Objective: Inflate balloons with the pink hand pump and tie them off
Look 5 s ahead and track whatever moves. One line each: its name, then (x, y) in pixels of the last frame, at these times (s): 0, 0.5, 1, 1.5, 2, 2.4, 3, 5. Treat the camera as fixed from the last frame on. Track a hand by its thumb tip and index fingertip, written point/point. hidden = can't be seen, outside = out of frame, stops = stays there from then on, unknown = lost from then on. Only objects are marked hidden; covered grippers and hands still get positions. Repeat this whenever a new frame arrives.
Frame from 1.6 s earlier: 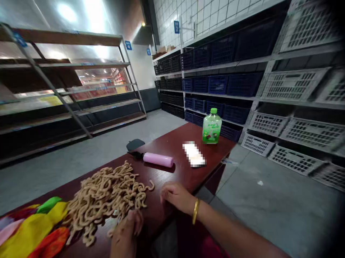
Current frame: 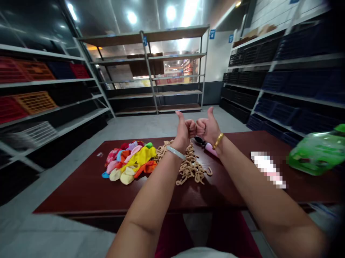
pink hand pump: (209, 148) (211, 149) (211, 149) (210, 144) (187, 138) (187, 145) (189, 146) (182, 144)
orange printed balloon: (146, 168) (146, 168) (150, 167) (127, 146) (143, 129) (148, 127) (156, 131) (150, 119)
left hand: (178, 112)/(190, 127) (149, 146)/(147, 147) (148, 171)/(144, 166) (127, 147)/(131, 147) (143, 129)/(142, 121) (150, 126)/(151, 123) (162, 127)/(162, 127) (165, 124)/(165, 127)
right hand: (212, 106)/(204, 125) (211, 154)/(215, 148) (212, 157)/(215, 146) (213, 151)/(214, 141) (189, 143)/(188, 131) (190, 149)/(187, 138) (190, 149)/(188, 139) (187, 153)/(188, 142)

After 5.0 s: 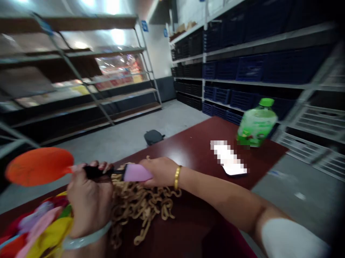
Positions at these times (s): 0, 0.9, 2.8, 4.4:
pink hand pump: (135, 173) (136, 178) (138, 176) (143, 175)
orange printed balloon: (40, 167) (22, 180) outside (34, 182)
left hand: (83, 163)/(84, 168) (74, 170)/(78, 175) (45, 178)/(52, 182) (97, 169)/(102, 173)
right hand: (141, 187)/(140, 168) (146, 186)/(138, 169) (149, 183)/(140, 167) (151, 184)/(142, 165)

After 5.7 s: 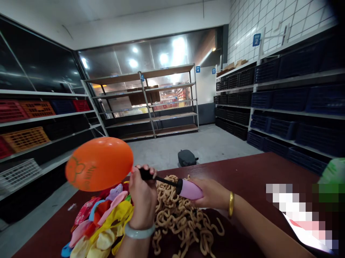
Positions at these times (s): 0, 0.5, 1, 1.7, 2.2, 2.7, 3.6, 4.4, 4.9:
orange printed balloon: (99, 164) (120, 158) (95, 165) (130, 164) (91, 178) (137, 161) (131, 160) (117, 176) hidden
left hand: (139, 166)/(141, 169) (154, 167)/(155, 170) (134, 166)/(137, 169) (163, 171)/(164, 174) (126, 167)/(132, 170) (167, 171)/(168, 175) (162, 170)/(163, 173) (140, 165)/(145, 169) unknown

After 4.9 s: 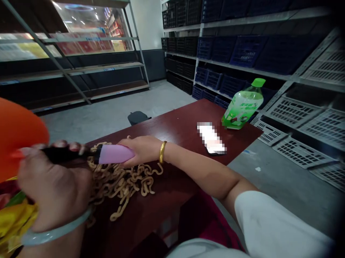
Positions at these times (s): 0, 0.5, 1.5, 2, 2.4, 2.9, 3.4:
pink hand pump: (112, 154) (122, 153) (115, 160) (116, 157) (106, 161) (119, 160) (118, 157)
right hand: (123, 167)/(118, 148) (129, 167)/(121, 148) (130, 170)/(120, 157) unknown

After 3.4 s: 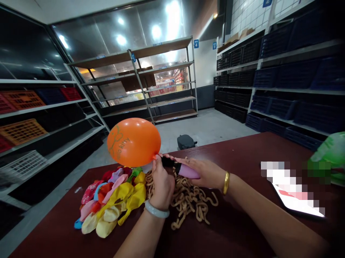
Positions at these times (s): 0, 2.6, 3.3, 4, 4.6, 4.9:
pink hand pump: (188, 171) (223, 163) stops
orange printed balloon: (134, 143) (155, 127) (161, 136) (156, 133) (151, 131) (126, 129)
short tan cord piece: hidden hidden (178, 146) (153, 152) (156, 154) (161, 155)
left hand: (160, 155)/(162, 157) (157, 152)/(158, 157) (152, 151)/(153, 154) unknown
right hand: (191, 181)/(178, 159) (165, 159)/(169, 160) (167, 135)/(168, 138) (144, 141)/(144, 142) (163, 152)/(164, 156) (160, 155)/(158, 153)

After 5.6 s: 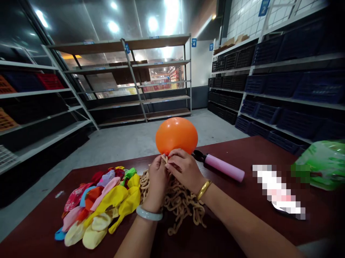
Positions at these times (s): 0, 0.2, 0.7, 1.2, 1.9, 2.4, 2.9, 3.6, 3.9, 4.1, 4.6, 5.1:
orange printed balloon: (177, 137) (167, 133) (169, 138) (166, 137) (167, 136) (165, 139) (162, 132) (158, 130) (165, 136) (160, 134) (160, 137) (166, 133)
short tan cord piece: (165, 160) (166, 165) (169, 161) (168, 167) (170, 162) (171, 163) (174, 164) (172, 162) (172, 163) (173, 162) (178, 155) (179, 156)
left hand: (168, 157)/(170, 158) (168, 159)/(169, 158) (171, 158)/(173, 162) (171, 160)/(172, 162) (168, 161)/(171, 165) (170, 160)/(173, 164) (171, 162)/(173, 160) (171, 162)/(175, 162) (170, 162)/(173, 164) (170, 162)/(173, 163) stops
right hand: (168, 165)/(166, 165) (168, 165)/(164, 167) (170, 162)/(168, 161) (168, 163)/(167, 165) (171, 159)/(171, 161) (173, 159)/(173, 161) (175, 157)/(175, 159) (173, 160)/(172, 160) (173, 159)/(171, 162) (172, 160)/(173, 159) (181, 150)/(181, 153) (180, 153)/(179, 155)

